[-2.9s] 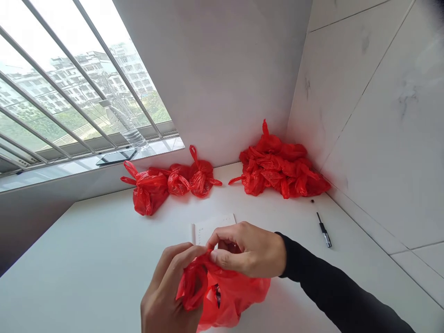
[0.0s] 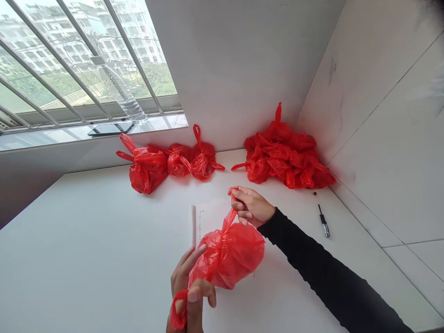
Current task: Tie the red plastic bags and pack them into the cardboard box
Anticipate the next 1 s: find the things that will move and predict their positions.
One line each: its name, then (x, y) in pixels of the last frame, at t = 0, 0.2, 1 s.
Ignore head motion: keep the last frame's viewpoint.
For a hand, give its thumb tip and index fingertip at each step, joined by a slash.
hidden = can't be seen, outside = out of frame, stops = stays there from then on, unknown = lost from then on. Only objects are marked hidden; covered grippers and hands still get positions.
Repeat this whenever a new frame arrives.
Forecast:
red plastic bag: (229, 255) (226, 255) (148, 222)
left hand: (190, 288)/(214, 269) (198, 284)/(204, 255) (124, 223)/(120, 223)
right hand: (228, 192)/(231, 197) (227, 192)/(228, 197) (240, 181)/(237, 179)

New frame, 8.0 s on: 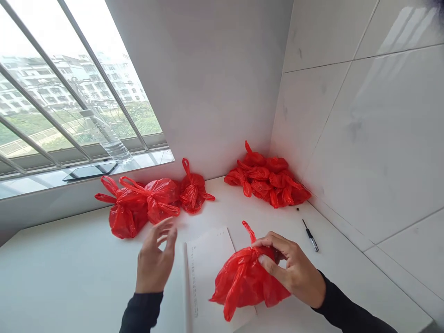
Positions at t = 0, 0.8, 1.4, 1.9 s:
red plastic bag: (161, 198) (162, 188) (180, 188) (180, 193)
red plastic bag: (248, 279) (250, 239) (248, 244) (250, 246)
left hand: (176, 231)/(172, 224) (155, 186)/(151, 188) (173, 191)/(169, 189) (169, 203)/(162, 198)
right hand: (261, 257)/(253, 254) (262, 229)/(259, 223) (260, 235)/(259, 228) (260, 235)/(258, 229)

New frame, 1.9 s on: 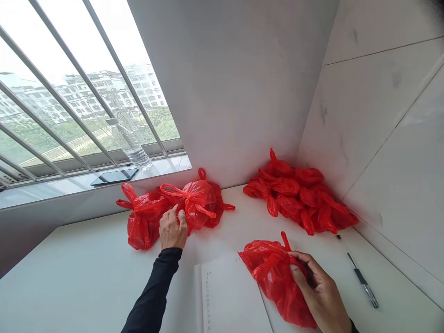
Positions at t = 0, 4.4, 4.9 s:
red plastic bag: (279, 279) (269, 273) (268, 268)

